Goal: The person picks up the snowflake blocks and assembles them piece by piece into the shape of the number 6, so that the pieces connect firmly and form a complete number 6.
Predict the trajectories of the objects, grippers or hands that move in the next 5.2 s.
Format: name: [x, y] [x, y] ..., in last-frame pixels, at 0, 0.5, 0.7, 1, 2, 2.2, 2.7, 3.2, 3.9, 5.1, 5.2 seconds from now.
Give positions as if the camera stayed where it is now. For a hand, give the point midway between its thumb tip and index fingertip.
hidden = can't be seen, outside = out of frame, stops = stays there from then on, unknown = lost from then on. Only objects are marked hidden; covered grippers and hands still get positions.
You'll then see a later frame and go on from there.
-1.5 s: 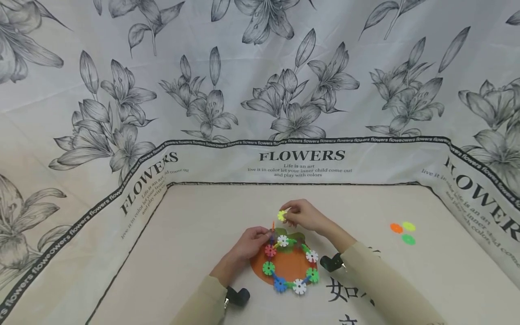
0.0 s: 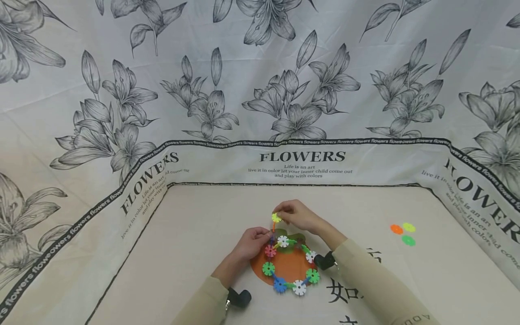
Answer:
brown snowflake block: hidden hidden hidden hidden [343, 247] [342, 246] [321, 235] [287, 216] [282, 217] stops
right hand: [284, 213] [281, 215] [282, 216] [282, 217] [346, 242] [350, 248] [331, 236] [298, 218] [292, 217] [288, 217] [287, 218]

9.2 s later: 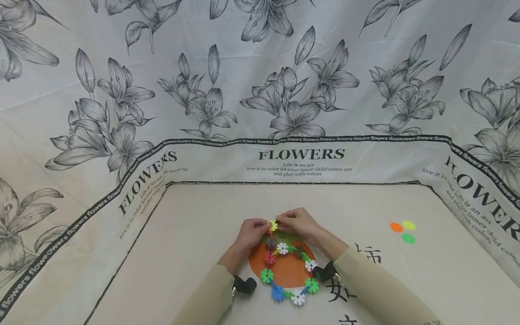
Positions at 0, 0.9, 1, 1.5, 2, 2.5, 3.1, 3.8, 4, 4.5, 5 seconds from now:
orange snowflake block: hidden hidden hidden hidden [351, 263] [351, 263] [346, 258] [299, 222] [294, 219] [287, 219] [287, 221]
right hand: [285, 218] [283, 218] [282, 218] [289, 219] [321, 215] [352, 254] [353, 255] [309, 220] [305, 217] [298, 217] [296, 220]

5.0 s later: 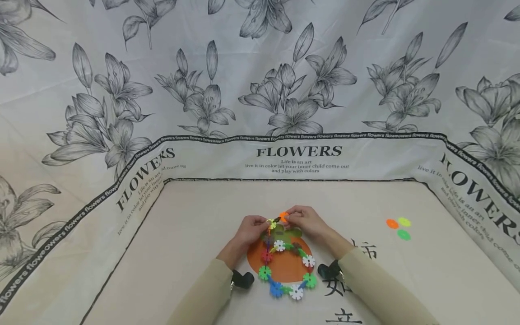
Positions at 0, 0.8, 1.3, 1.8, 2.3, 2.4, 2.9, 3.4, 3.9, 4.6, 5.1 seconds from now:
green snowflake block: [404, 235] [404, 235] [404, 235] [404, 235] [404, 235] [404, 235] [402, 233] [401, 231] [343, 221] [298, 220] [291, 219]
right hand: [293, 217] [293, 217] [297, 214] [349, 219] [410, 224] [414, 226] [412, 231] [407, 232] [351, 224] [307, 224] [301, 222]

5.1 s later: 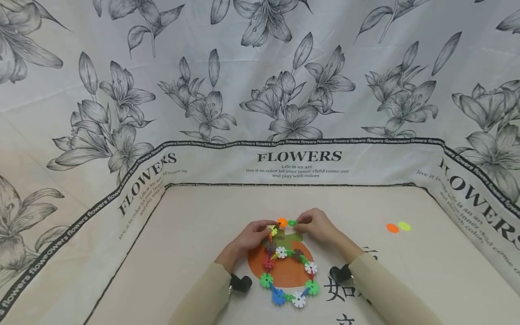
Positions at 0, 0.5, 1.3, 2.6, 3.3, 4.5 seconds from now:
right hand: [302, 226] [300, 226] [300, 228] [318, 225] [407, 218] [414, 224]

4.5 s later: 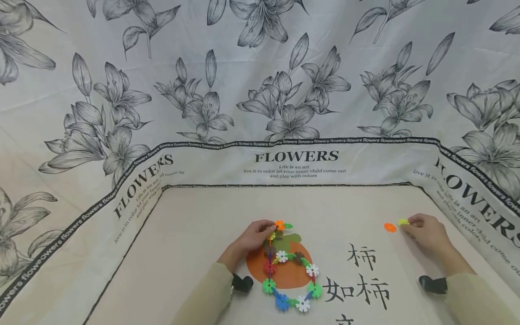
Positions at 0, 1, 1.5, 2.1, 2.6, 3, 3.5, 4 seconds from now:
yellow snowflake block: [404, 223] [326, 224] [300, 226] [295, 224] stops
right hand: [412, 223] [335, 222] [310, 227] [303, 226] [302, 228] [307, 226] [354, 223] [394, 219]

